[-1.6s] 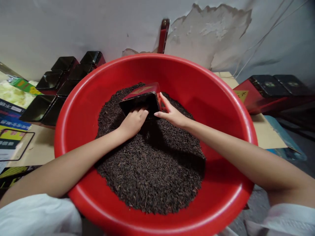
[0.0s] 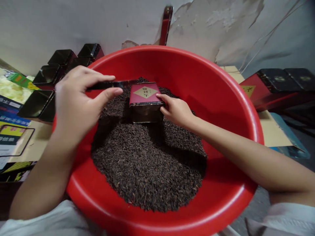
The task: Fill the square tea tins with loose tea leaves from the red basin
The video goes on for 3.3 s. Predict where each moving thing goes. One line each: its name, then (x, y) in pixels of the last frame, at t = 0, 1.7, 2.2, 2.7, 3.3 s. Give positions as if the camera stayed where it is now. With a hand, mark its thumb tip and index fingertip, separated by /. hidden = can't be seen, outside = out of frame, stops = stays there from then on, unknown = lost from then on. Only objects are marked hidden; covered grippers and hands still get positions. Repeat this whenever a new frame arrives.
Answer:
red square tea tin: (146, 101) (139, 103) (142, 99) stops
black square tin lid: (104, 85) (112, 110) (112, 110) (112, 110) hidden
right hand: (162, 107)/(157, 95) (156, 117)/(146, 103) (160, 107)/(156, 95) (155, 113)/(155, 110) (152, 117)/(163, 107)

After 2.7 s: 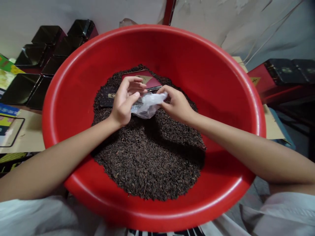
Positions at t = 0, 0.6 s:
left hand: (141, 95)/(146, 83) (141, 103)/(144, 91)
right hand: (156, 102)/(157, 99) (154, 106)/(165, 96)

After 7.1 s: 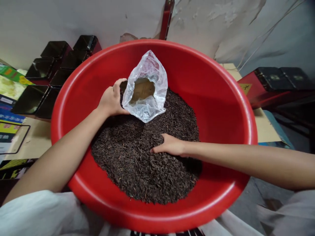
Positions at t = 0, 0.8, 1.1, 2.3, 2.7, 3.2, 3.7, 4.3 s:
red square tea tin: (140, 96) (135, 94) (133, 92) (137, 92) (135, 91) (138, 91) (139, 92) (146, 97)
clear plastic liner bag: (148, 95) (149, 93) (145, 90) (150, 90) (145, 83) (150, 91) (148, 87) (161, 107)
right hand: (151, 152)/(150, 146) (148, 95)/(148, 83) (141, 90)/(136, 83) (156, 96)/(162, 96) (151, 100)/(145, 81) (167, 102)/(159, 104) (168, 119)/(175, 114) (153, 123)/(150, 115)

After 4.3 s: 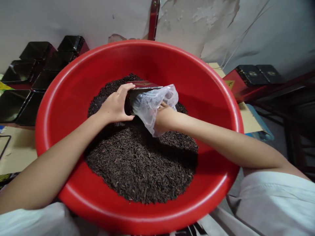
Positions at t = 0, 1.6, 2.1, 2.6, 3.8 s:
red square tea tin: (139, 97) (132, 94) (132, 88) (132, 95) (126, 97)
clear plastic liner bag: (154, 106) (142, 91) (142, 80) (139, 93) (135, 95)
left hand: (133, 116)/(137, 87) (130, 110)/(121, 82) (129, 106)/(121, 78) (126, 111)/(122, 80) (125, 110)/(123, 84)

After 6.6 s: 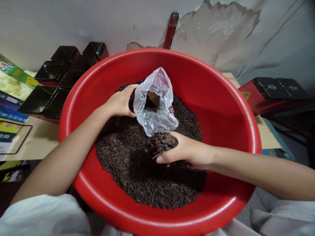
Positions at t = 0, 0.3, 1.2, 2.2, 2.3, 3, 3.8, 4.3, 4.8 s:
red square tea tin: (143, 100) (141, 99) (144, 100) (142, 94) (139, 94) stops
clear plastic liner bag: (155, 103) (151, 97) (157, 100) (151, 85) (148, 87) (148, 87) (149, 90) (149, 92) (148, 93)
handful of dark tea leaves: hidden hidden hidden hidden (146, 135) (161, 145) (164, 84) (161, 65) (161, 70)
left hand: (136, 115)/(140, 88) (137, 115)/(141, 87) (136, 114)/(140, 86) (134, 110)/(133, 81) stops
right hand: (159, 163)/(153, 148) (156, 118)/(148, 112) (154, 178)/(149, 167) (142, 141)/(139, 121) (148, 148)/(140, 131) (157, 160)/(153, 147) (149, 73)/(143, 87) (144, 78)/(152, 69) (150, 90)/(153, 70)

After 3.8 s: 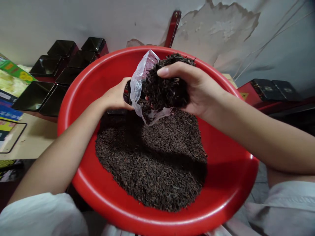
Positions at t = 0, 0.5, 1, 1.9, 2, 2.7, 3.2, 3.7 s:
clear plastic liner bag: (150, 89) (151, 91) (149, 92) (155, 95) (155, 95) (151, 91) (154, 92) (155, 90)
handful of dark tea leaves: (170, 82) (166, 63) (165, 69) hidden hidden hidden hidden hidden
right hand: (154, 71)/(149, 85) (147, 76)/(156, 67) (153, 88)/(156, 69) (163, 105)/(171, 87) (164, 104)/(169, 93) (163, 93)/(170, 92) (171, 87)/(173, 85) (164, 107)/(170, 88)

